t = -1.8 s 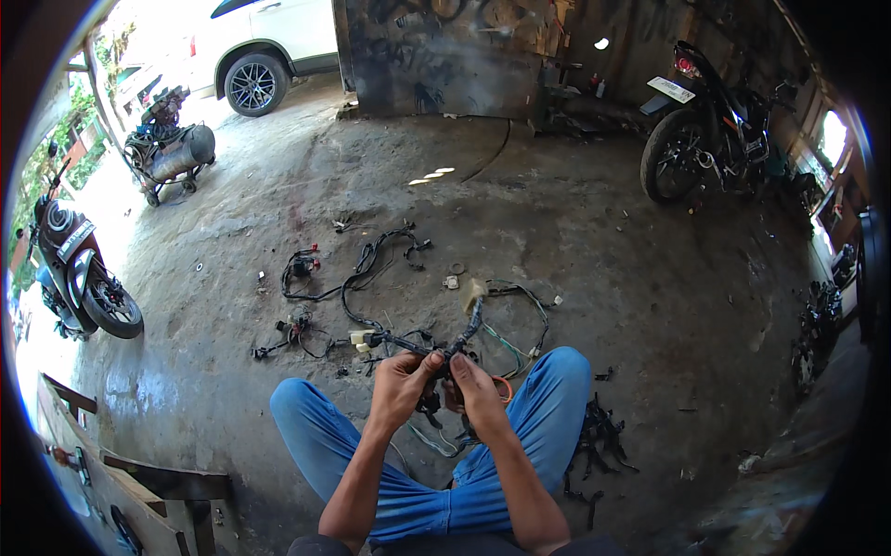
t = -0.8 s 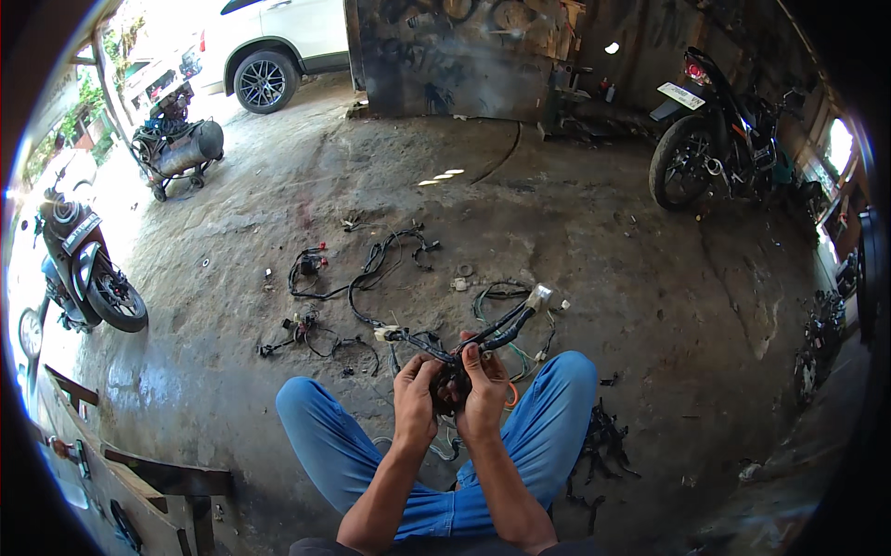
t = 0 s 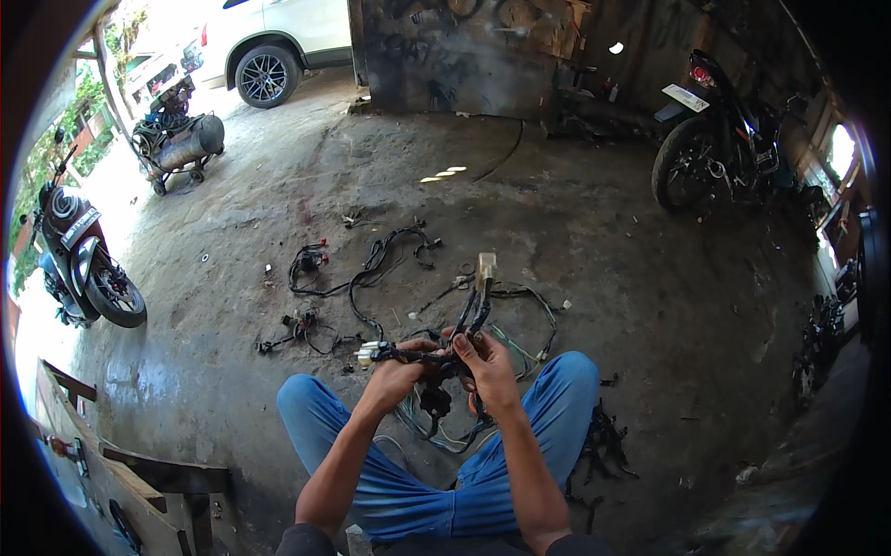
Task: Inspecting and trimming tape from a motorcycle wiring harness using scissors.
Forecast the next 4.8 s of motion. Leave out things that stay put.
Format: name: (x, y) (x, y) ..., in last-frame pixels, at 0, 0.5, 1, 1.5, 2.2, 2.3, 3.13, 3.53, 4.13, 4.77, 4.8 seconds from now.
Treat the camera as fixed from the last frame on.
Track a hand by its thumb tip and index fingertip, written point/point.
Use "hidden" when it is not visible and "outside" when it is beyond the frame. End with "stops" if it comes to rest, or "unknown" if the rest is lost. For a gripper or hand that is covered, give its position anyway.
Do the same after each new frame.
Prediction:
wiring harness with cream connectors and green wires: (448, 364) (452, 365) (451, 361) (456, 356) (456, 364) (453, 367) (469, 353) (475, 351) (476, 337) (491, 334) (491, 334)
left hand: (432, 365)/(439, 361) (438, 358)/(438, 358) (435, 366)/(437, 357) (446, 369)/(444, 359) (435, 394)/(446, 372) (431, 391)/(444, 375) (435, 374)/(430, 338) (383, 339)/(379, 345) (459, 386)/(453, 370) (437, 369)/(423, 355) (437, 369)/(423, 355)
right hand: (462, 338)/(452, 336) (446, 378)/(451, 352) (459, 372)/(460, 352) (460, 364)/(464, 354) (471, 363)/(472, 361) (469, 362)/(470, 362) (480, 355)/(476, 338) (500, 346)/(488, 329) (498, 336)/(501, 316) (510, 334)/(516, 321) (512, 333)/(517, 320)

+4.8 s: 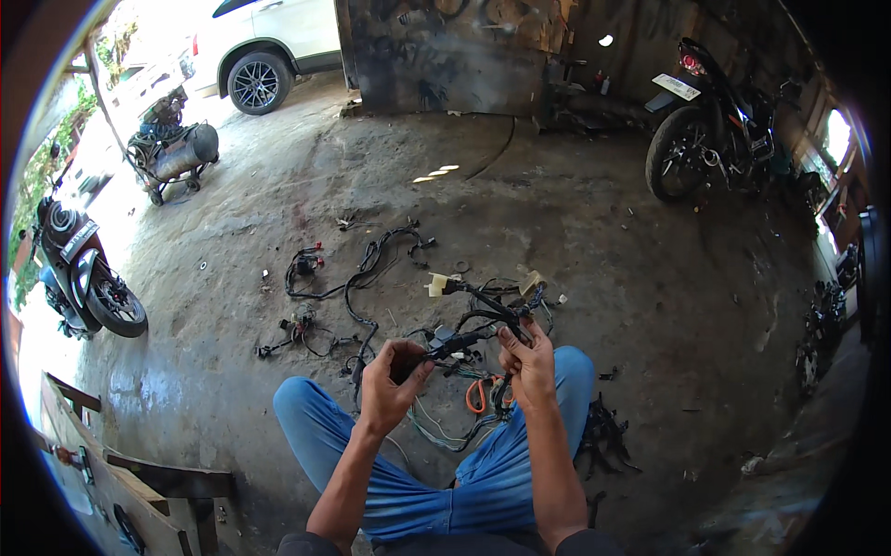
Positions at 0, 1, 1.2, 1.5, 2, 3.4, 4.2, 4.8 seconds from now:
wiring harness with cream connectors and green wires: (484, 331) (466, 350) (452, 358) (450, 361) (446, 369) (451, 388) (467, 362) (462, 377)
left hand: (431, 367)/(417, 353) (433, 357)/(425, 351) (421, 346)/(420, 354) (419, 357)/(419, 360) (438, 374)/(433, 362) (445, 404)/(437, 381) (347, 327)/(345, 299) (451, 389)/(447, 372)
right hand: (505, 330)/(511, 317) (485, 353)/(494, 334) (452, 365)/(455, 334) (450, 361)/(448, 343) (452, 359)/(460, 367) (453, 399)/(456, 379) (475, 358)/(481, 363) (458, 387)/(462, 374)

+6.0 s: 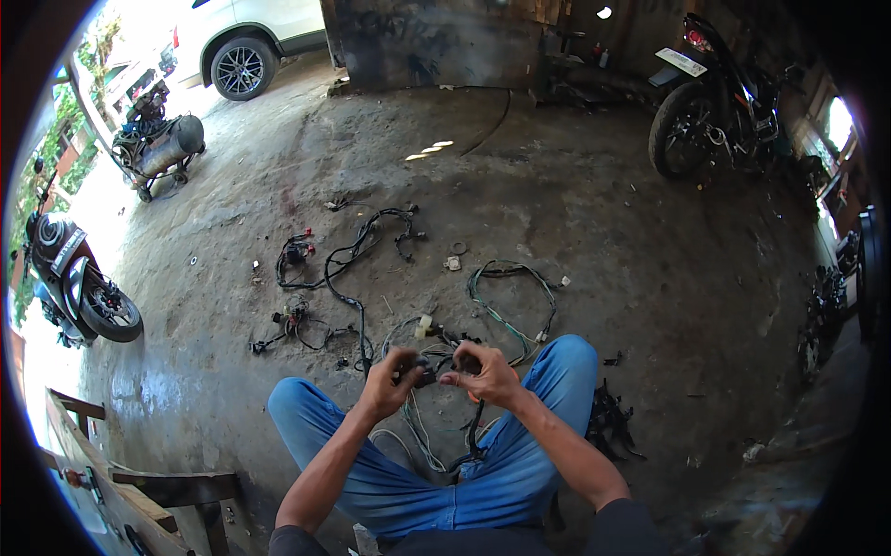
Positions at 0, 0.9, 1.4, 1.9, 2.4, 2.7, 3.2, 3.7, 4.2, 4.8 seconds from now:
left hand: (418, 372)/(411, 354) (402, 348)/(395, 338) (415, 377)/(424, 346) (422, 379)/(425, 348) (426, 376)/(424, 344) (428, 379)/(424, 347) (422, 372)/(417, 346) (418, 360)/(415, 345) (415, 356)/(421, 349) (425, 365)/(412, 346)
right hand: (448, 370)/(460, 369) (437, 385)/(433, 352) (436, 349)/(435, 363) (439, 348)/(435, 368) (442, 345)/(436, 364) (442, 347)/(438, 366) (444, 373)/(434, 351) (437, 371)/(435, 350) (434, 370)/(438, 352) (435, 367)/(440, 343)

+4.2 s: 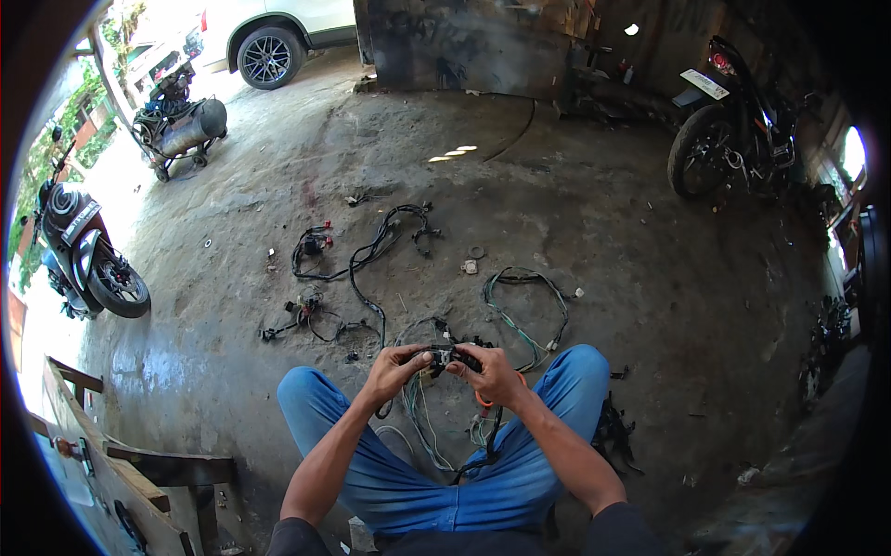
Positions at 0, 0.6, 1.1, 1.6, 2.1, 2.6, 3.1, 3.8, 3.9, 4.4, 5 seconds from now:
left hand: (430, 354)/(435, 348) (439, 364)/(426, 345) (435, 361)/(426, 348) (440, 358)/(425, 348) (444, 363)/(426, 355) (447, 364)/(429, 354) (434, 368)/(425, 349) (426, 366)/(418, 349) (425, 366)/(417, 347) (420, 365)/(413, 351) (364, 328)/(367, 314)
right hand: (448, 369)/(452, 352) (449, 366)/(455, 343) (448, 372)/(453, 345) (451, 363)/(456, 339) (455, 362)/(461, 347) (453, 361)/(459, 345) (441, 378)/(442, 342) (438, 372)/(440, 341) (437, 373)/(440, 341) (438, 374)/(439, 342) (463, 351)/(466, 329)

